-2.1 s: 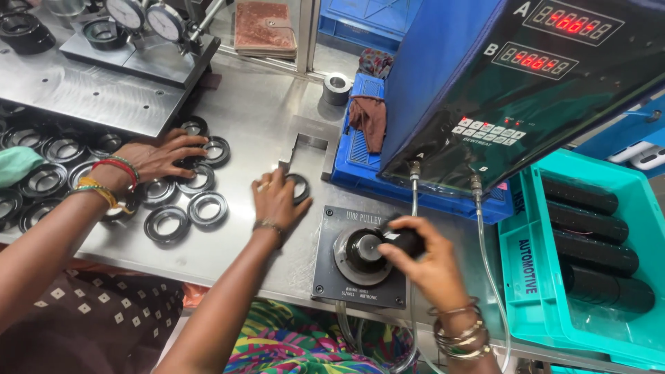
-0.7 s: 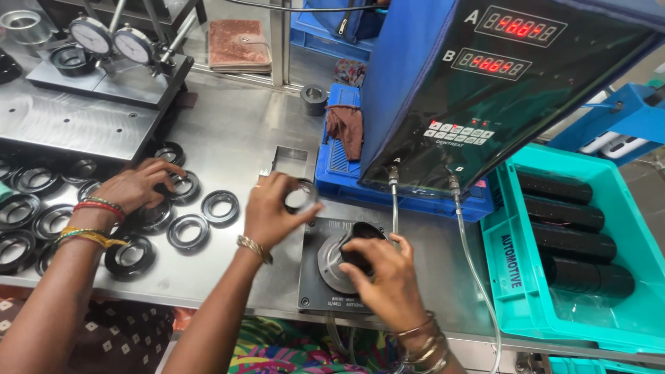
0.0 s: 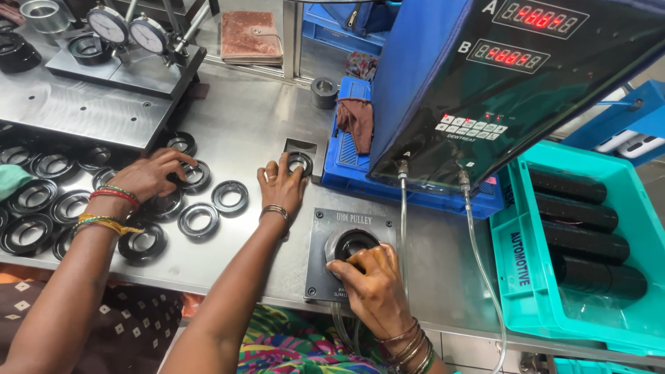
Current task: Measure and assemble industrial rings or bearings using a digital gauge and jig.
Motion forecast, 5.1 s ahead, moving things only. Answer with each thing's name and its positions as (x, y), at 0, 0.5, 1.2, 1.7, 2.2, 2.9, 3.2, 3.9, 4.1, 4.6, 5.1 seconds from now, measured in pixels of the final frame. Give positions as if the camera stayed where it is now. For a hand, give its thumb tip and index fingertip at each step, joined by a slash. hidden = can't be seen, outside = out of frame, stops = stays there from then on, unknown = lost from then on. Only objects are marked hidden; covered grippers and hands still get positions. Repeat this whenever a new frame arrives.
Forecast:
black metal ring: (298, 164) (253, 208) (216, 253) stops
black metal ring: (355, 247) (360, 251) (369, 249) (289, 205) (298, 167) (231, 196) stops
black metal ring: hidden (435, 247) (416, 247) (356, 254) (357, 255) (363, 254) (369, 252) (297, 188) (301, 172) (258, 212) (240, 233)
black metal ring: hidden hidden hidden hidden hidden (567, 275) (538, 262) (356, 258) stops
left hand: (307, 183)/(300, 172) (271, 221)/(253, 207) (384, 272)/(373, 226) (307, 217)/(290, 205) (303, 186)/(296, 177) (369, 268)/(358, 224) (392, 273)/(380, 228) (313, 203)/(301, 193) (306, 190)/(304, 180) (272, 225)/(255, 220) (374, 269)/(365, 245)
right hand: (342, 273)/(334, 264) (443, 242)/(451, 242) (402, 248)/(420, 250) (358, 261)/(374, 241) (543, 263)/(541, 270) (579, 262)/(565, 276) (546, 252)/(529, 253) (479, 227)/(490, 222) (562, 243)/(565, 229) (548, 257)/(559, 229) (546, 265)/(571, 246)

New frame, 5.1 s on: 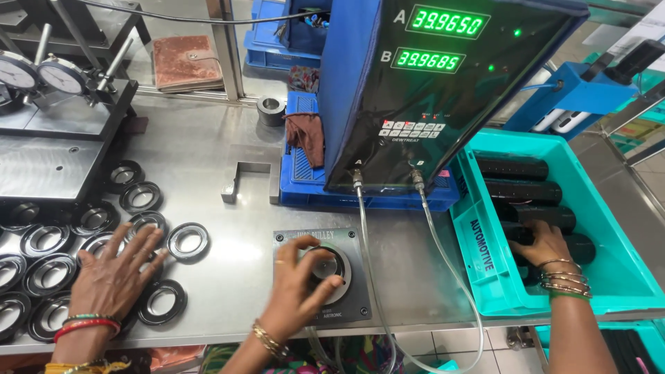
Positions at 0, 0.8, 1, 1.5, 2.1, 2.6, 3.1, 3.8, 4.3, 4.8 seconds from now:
black metal ring: (322, 266) (323, 275) (323, 275) (329, 274) (269, 232) (250, 219) (254, 197) (253, 200) (208, 226) (152, 241)
black metal ring: hidden hidden (526, 276) (579, 264) (331, 263) (321, 273) (321, 273) (321, 273) (321, 273) (327, 274)
left hand: (336, 277)/(325, 255) (342, 281)/(333, 259) (340, 281)/(332, 260) (346, 307)/(339, 252) (292, 245)/(265, 231) (264, 234)/(258, 223) (255, 215)/(250, 202) (265, 215)/(251, 207) (223, 234)/(213, 222) (344, 299)/(329, 251)
right hand: (506, 243)/(525, 222) (541, 244)/(548, 241) (512, 267)/(541, 260) (604, 256)/(594, 254) (312, 273)/(325, 254) (450, 216)/(459, 208) (515, 225)/(528, 225) (508, 234)/(506, 227) (501, 235)/(495, 223) (553, 231)/(556, 225)

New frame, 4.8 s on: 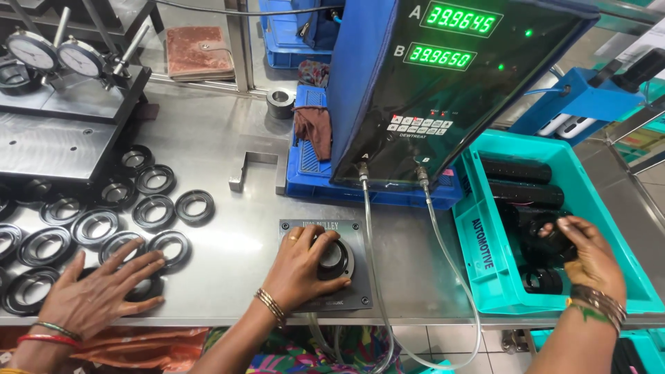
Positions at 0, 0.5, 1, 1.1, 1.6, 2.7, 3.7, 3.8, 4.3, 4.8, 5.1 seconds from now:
black metal ring: (330, 258) (255, 201) (246, 192) (249, 183) (242, 204) (160, 281) stops
black metal ring: hidden (370, 233) (316, 243) (318, 243) (314, 256) (321, 257) (254, 176) (252, 179) (198, 237) stops
black metal ring: hidden hidden hidden hidden (367, 245) (394, 241) (314, 258) (314, 258) (314, 258) (321, 262) (322, 260)
black metal ring: hidden hidden hidden hidden hidden hidden (347, 247) (357, 245) (380, 240) (402, 247) (400, 244)
left hand: (346, 283)/(333, 236) (280, 210)/(252, 201) (265, 208)/(257, 195) (264, 199)/(259, 187) (266, 213)/(246, 204) (339, 279)/(332, 233) (265, 194)/(260, 182) (260, 197)/(255, 186) (220, 246)/(195, 241) (330, 286)/(326, 237) (337, 289)/(331, 238)
right hand: (553, 225)/(557, 219) (357, 248)/(371, 229) (300, 274)/(284, 260) (295, 275)/(285, 259) (360, 247)/(368, 232) (392, 239)/(397, 227) (336, 259)/(343, 239) (346, 256)/(354, 237) (372, 244)/(384, 225) (392, 243)/(407, 232) (389, 242)/(404, 231)

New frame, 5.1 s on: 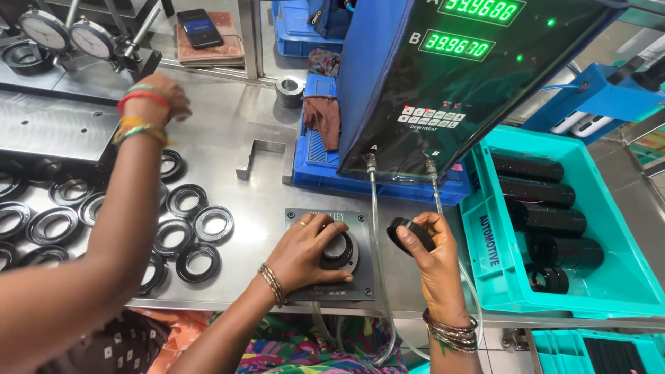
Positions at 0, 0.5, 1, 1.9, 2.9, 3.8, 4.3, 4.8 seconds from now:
black metal ring: (335, 249) (266, 184) (261, 178) (250, 225) (246, 224) (240, 227) (209, 231) (196, 232)
black metal ring: (412, 236) (331, 242) (325, 253) stops
left hand: (349, 279)/(344, 228) (289, 197)/(264, 191) (269, 195)/(265, 178) (264, 241)/(238, 228) (258, 241)/(231, 229) (249, 247)/(223, 231) (221, 244)/(190, 242) (289, 255)/(278, 236)
right hand: (401, 233)/(416, 223) (310, 252)/(325, 242) (503, 209)/(513, 210) (585, 217)/(565, 225) (509, 201)/(520, 193) (467, 164)/(465, 153) (574, 195)/(580, 193) (510, 210)/(514, 218)

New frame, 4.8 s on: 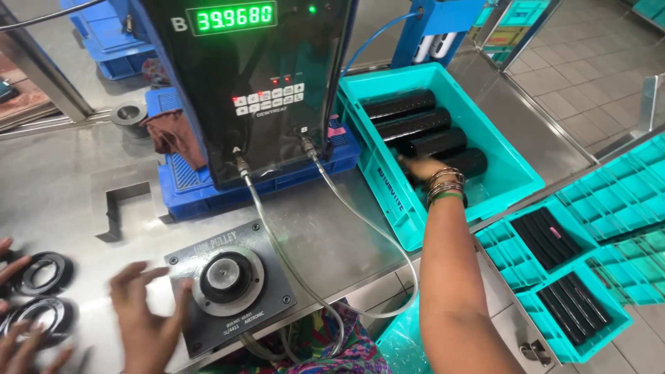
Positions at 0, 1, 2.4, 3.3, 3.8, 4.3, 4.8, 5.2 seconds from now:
black metal ring: (226, 275) (169, 225) (91, 295) (56, 309) stops
black metal ring: hidden (260, 221) (226, 268) (221, 265) (131, 240) (135, 215) (131, 214) (107, 267)
black metal ring: hidden hidden (335, 236) (306, 228) (218, 272) (224, 265) stops
left hand: (187, 289)/(165, 275) (208, 230)/(160, 210) (153, 265)/(132, 254) (257, 274)/(220, 232) (168, 238)/(141, 239) (157, 229)/(149, 220) (155, 232)/(143, 229) (140, 274)/(108, 281)
right hand: (405, 149)/(413, 154) (257, 238)/(256, 209) (335, 230)/(341, 219) (294, 231)/(305, 222) (202, 300)/(204, 271) (466, 150)/(451, 142) (478, 164)/(476, 176) (485, 145)/(482, 154)

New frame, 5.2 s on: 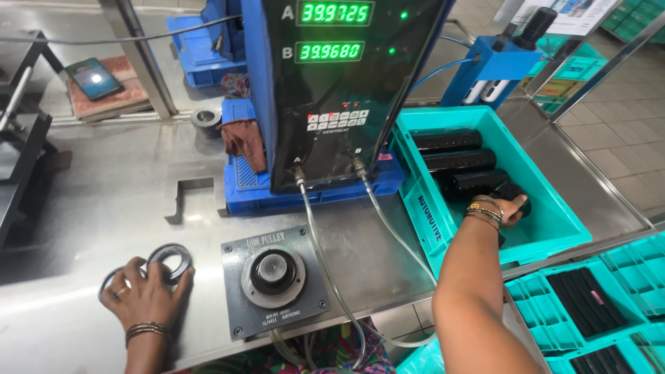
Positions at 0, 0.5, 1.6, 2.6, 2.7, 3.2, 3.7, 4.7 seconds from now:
black metal ring: (168, 263) (31, 327) stops
black metal ring: (272, 270) (273, 286) (187, 231) (68, 222) stops
black metal ring: (509, 197) (432, 203) (260, 269) (272, 287) (272, 287) (219, 231) (196, 226) (193, 236)
black metal ring: hidden hidden hidden (360, 259) (361, 259) (289, 270) (268, 280) (265, 285)
black metal ring: hidden hidden hidden (380, 251) (382, 251) (294, 258) (269, 268) (343, 250)
left hand: (190, 274)/(162, 276) (284, 309)/(262, 261) (214, 239)/(201, 233) (292, 311)/(283, 263) (291, 313)/(284, 264) (247, 239)/(214, 229) (217, 238)/(204, 229) (217, 240)/(196, 236)
right hand: (532, 199)/(527, 207) (464, 199)/(465, 186) (242, 309)/(235, 292) (364, 248)/(369, 237) (362, 250)/(367, 238) (275, 286)/(279, 271) (244, 312)/(240, 296) (332, 254)/(340, 237)

